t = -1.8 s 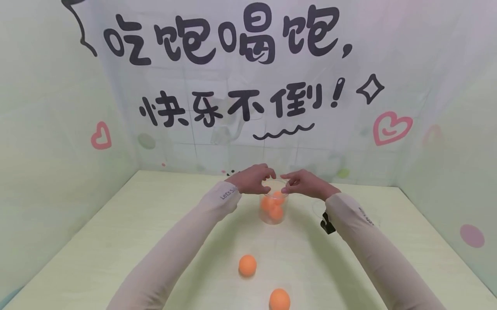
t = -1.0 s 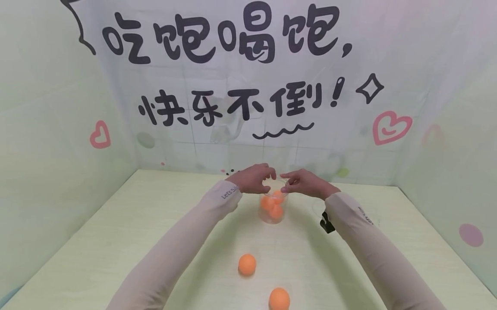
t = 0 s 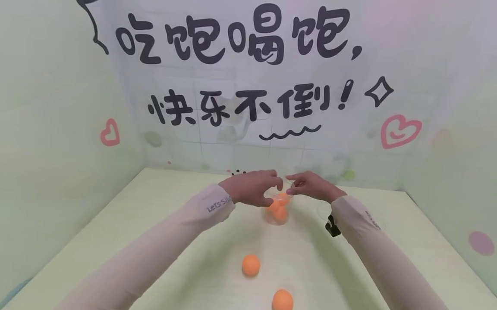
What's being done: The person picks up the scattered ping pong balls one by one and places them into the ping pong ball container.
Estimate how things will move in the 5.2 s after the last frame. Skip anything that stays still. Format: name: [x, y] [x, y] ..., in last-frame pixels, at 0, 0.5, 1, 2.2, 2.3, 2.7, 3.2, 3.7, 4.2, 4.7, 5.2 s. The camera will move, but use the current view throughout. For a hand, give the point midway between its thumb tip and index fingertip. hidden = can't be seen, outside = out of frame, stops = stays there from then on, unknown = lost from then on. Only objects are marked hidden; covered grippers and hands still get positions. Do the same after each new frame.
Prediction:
orange ping pong ball: [251, 265] [251, 265] [251, 265] [255, 261] [255, 261] [259, 239] [252, 210] [253, 191] [259, 173] [276, 170] [279, 174]
left hand: [269, 197] [261, 227] [262, 248] [249, 264] [249, 263] [256, 242] [249, 211] [248, 197] [254, 177] [272, 173] [277, 177]

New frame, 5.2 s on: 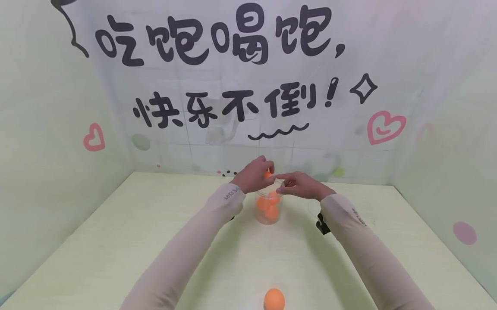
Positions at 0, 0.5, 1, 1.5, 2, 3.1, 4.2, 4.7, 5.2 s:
orange ping pong ball: [268, 174] [269, 176] [271, 180] [271, 185] [266, 187] stops
left hand: [266, 177] [266, 179] [269, 183] [269, 186] [268, 186] [256, 192] [258, 249] [273, 289] [267, 302]

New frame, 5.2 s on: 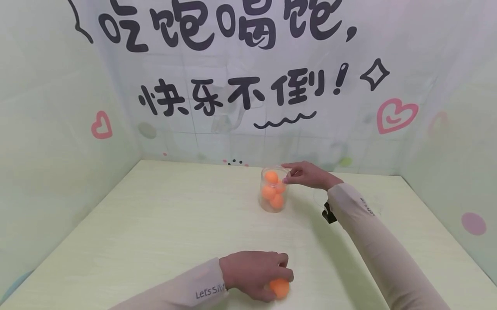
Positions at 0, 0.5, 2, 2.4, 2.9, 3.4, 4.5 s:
orange ping pong ball: [279, 287] [273, 272] [260, 211] [261, 199] [268, 185] [276, 174] [279, 172]
left hand: [272, 289] [266, 274] [256, 213] [256, 203] [264, 188] [272, 175] [274, 175]

